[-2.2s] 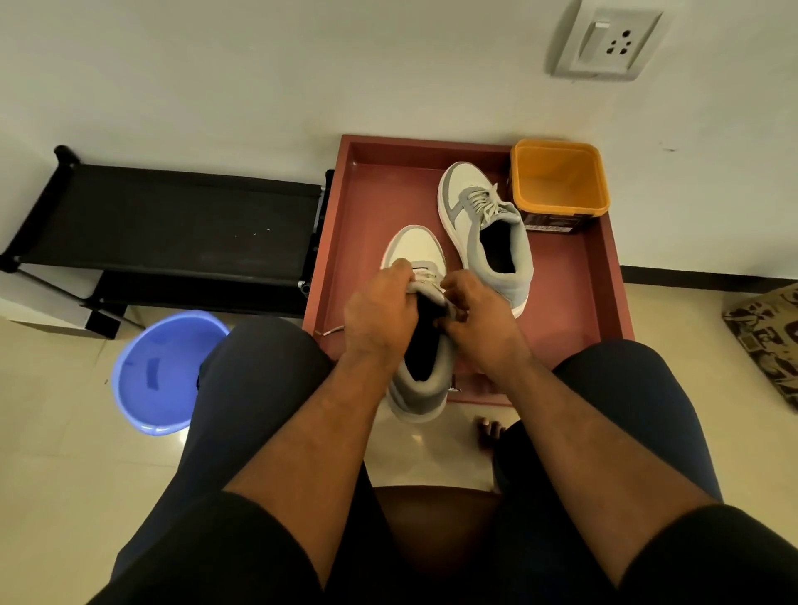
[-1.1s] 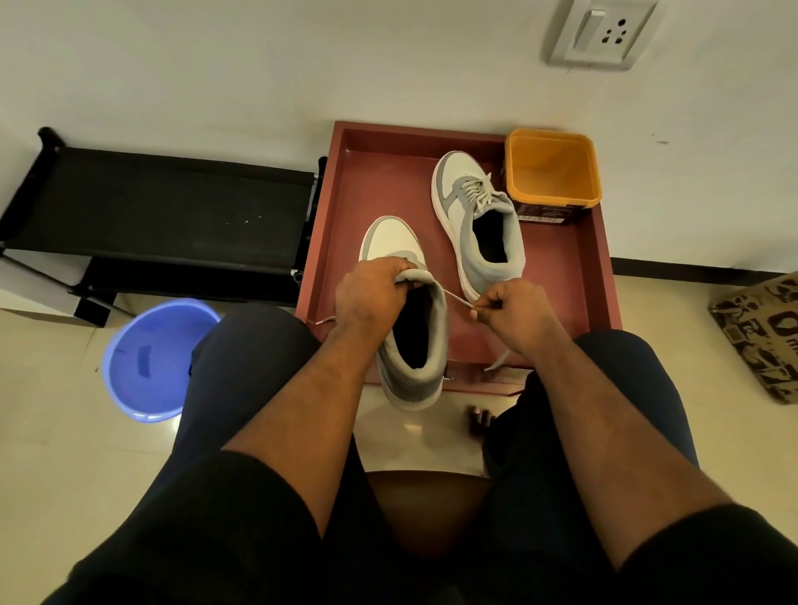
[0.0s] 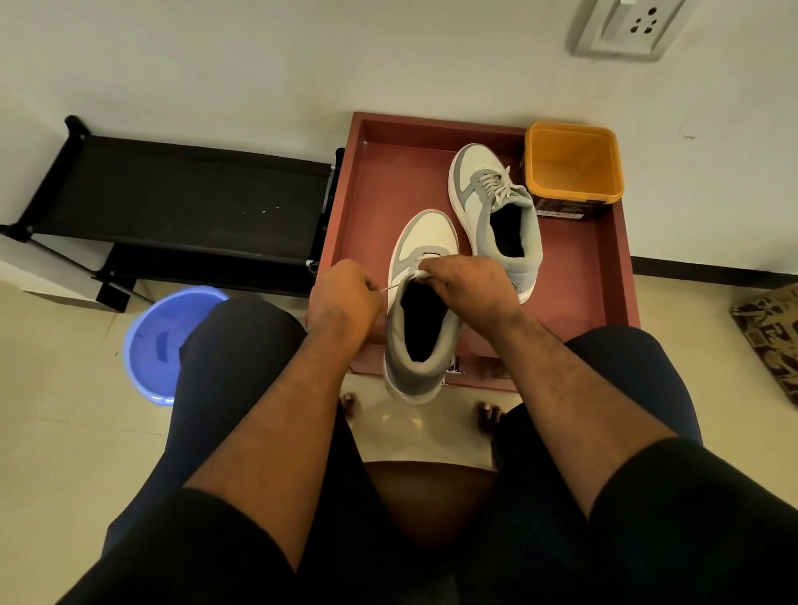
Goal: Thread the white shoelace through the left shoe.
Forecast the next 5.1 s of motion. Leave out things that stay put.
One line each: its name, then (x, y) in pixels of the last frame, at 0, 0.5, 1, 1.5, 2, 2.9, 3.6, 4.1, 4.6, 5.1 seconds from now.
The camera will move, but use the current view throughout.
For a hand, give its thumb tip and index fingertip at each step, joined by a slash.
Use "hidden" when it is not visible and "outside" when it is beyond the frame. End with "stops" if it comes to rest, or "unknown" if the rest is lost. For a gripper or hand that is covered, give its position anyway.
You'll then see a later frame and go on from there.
white and grey sneaker: (420, 306) (436, 301) (440, 303) stops
white shoelace: (401, 281) (438, 265) (446, 271) (437, 270) (434, 275) (443, 260) (439, 264) (442, 259) (451, 235) (443, 225)
left hand: (370, 289)/(374, 304) (418, 299)/(423, 245) (446, 294)/(434, 258) (398, 287)/(403, 297) (379, 280)/(385, 285) (440, 156)/(431, 121) (453, 101)/(441, 47) (436, 216)/(450, 193) (441, 212)/(440, 171) (333, 193)/(338, 210)
right hand: (427, 267)/(423, 266) (448, 318)/(456, 272) (469, 317)/(462, 295) (491, 298)/(478, 299) (495, 300)/(484, 295) (488, 185)/(468, 144) (464, 188)/(427, 183) (497, 145)/(468, 129) (456, 183)/(452, 198) (514, 163)/(505, 165)

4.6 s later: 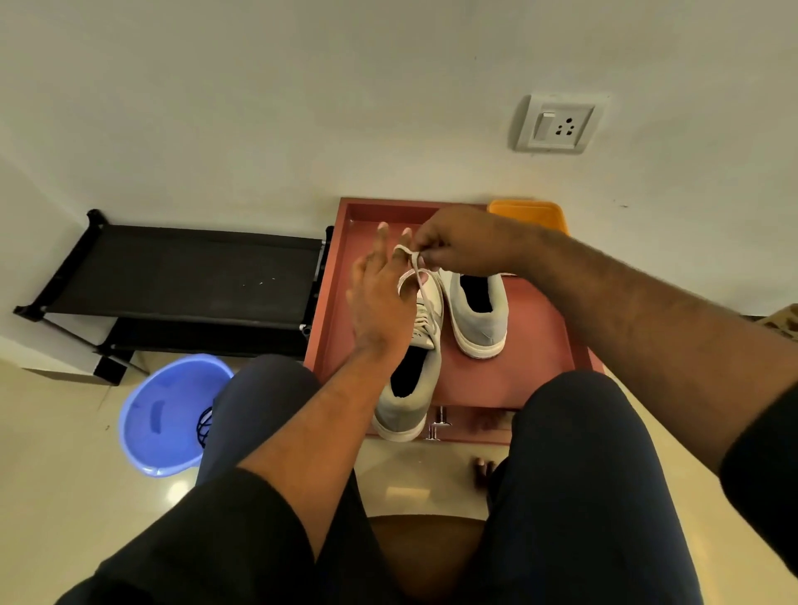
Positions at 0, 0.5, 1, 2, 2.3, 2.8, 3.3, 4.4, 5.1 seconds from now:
white shoelace: (420, 297) (413, 290) (409, 318) (420, 320) (419, 310) (419, 310) (419, 310) (427, 318) (425, 307)
left hand: (414, 278)/(411, 245) (323, 267)/(327, 281) (343, 298)/(322, 262) (396, 323)/(394, 314) (415, 366)/(413, 299) (416, 330)/(415, 314) (426, 330)/(418, 317) (397, 308)/(409, 319) (415, 312)/(418, 300)
right hand: (422, 256)/(421, 268) (469, 237)/(463, 239) (509, 302)/(504, 282) (448, 320)/(445, 310) (433, 350)/(428, 335) (423, 338)/(421, 326) (434, 330)/(431, 324) (456, 331)/(452, 332) (433, 311)/(430, 299)

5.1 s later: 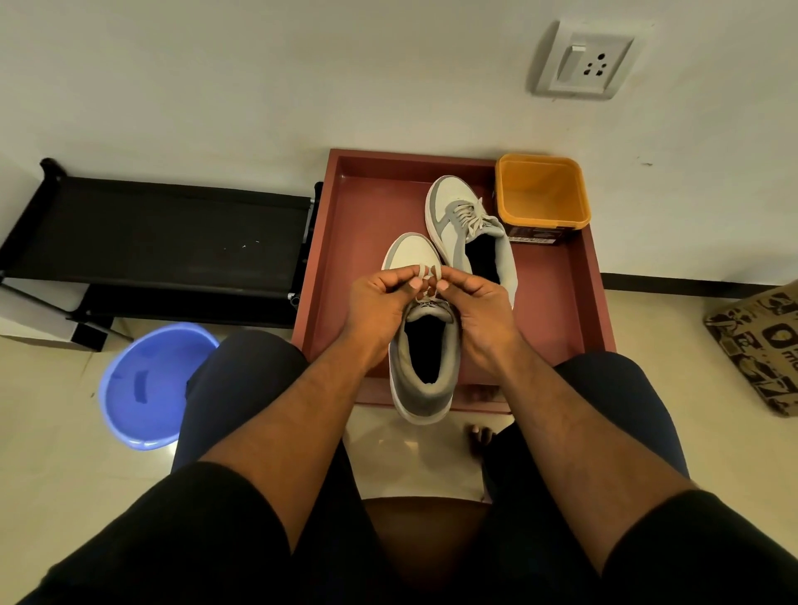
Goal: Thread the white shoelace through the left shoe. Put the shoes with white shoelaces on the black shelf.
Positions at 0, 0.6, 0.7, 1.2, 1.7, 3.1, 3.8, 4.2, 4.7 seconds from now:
white and grey sneaker: (423, 327) (423, 327) (423, 327) (423, 327) (423, 327) (421, 325) (403, 282) (398, 239) (388, 240)
white and grey sneaker: (473, 242) (473, 242) (473, 242) (473, 242) (473, 242) (473, 242) (473, 242) (465, 245) (450, 241)
white shoelace: (428, 282) (427, 288) (427, 288) (425, 289) (425, 289) (420, 293) (400, 247) (397, 204) (387, 207)
left hand: (416, 285)/(419, 271) (419, 284)/(425, 264) (427, 288)/(427, 265) (423, 271)/(413, 260) (421, 276)/(420, 263) (372, 269)/(361, 292) (392, 284)/(377, 252) (397, 244)/(383, 220) (400, 298)/(393, 280)
right hand: (436, 285)/(432, 270) (431, 293)/(425, 269) (436, 289)/(429, 278) (429, 289)/(430, 284) (436, 281)/(430, 281) (442, 316)/(444, 279) (436, 267)/(425, 260) (456, 235)/(462, 245) (446, 285)/(443, 289)

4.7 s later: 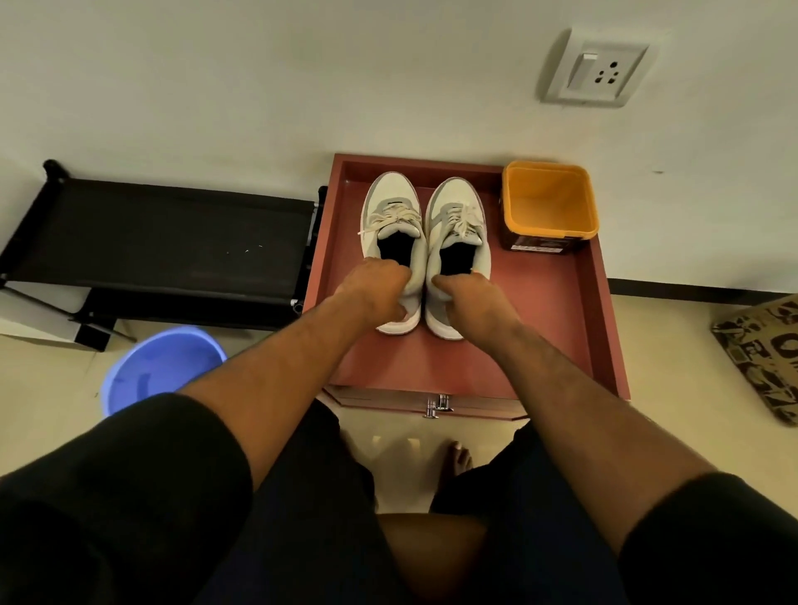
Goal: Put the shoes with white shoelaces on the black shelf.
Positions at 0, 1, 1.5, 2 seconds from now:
white and grey sneaker: (393, 250) (147, 178) (48, 189) (106, 233)
white and grey sneaker: (456, 253) (202, 115) (71, 167) (134, 216)
white shoelace: (391, 217) (118, 119) (23, 146) (89, 211)
left hand: (404, 309)/(397, 291) (120, 261)/(146, 239) outside (50, 294)/(74, 280)
right hand: (451, 299)/(448, 302) (190, 232)/(191, 207) (65, 239)/(69, 212) (131, 282)/(126, 257)

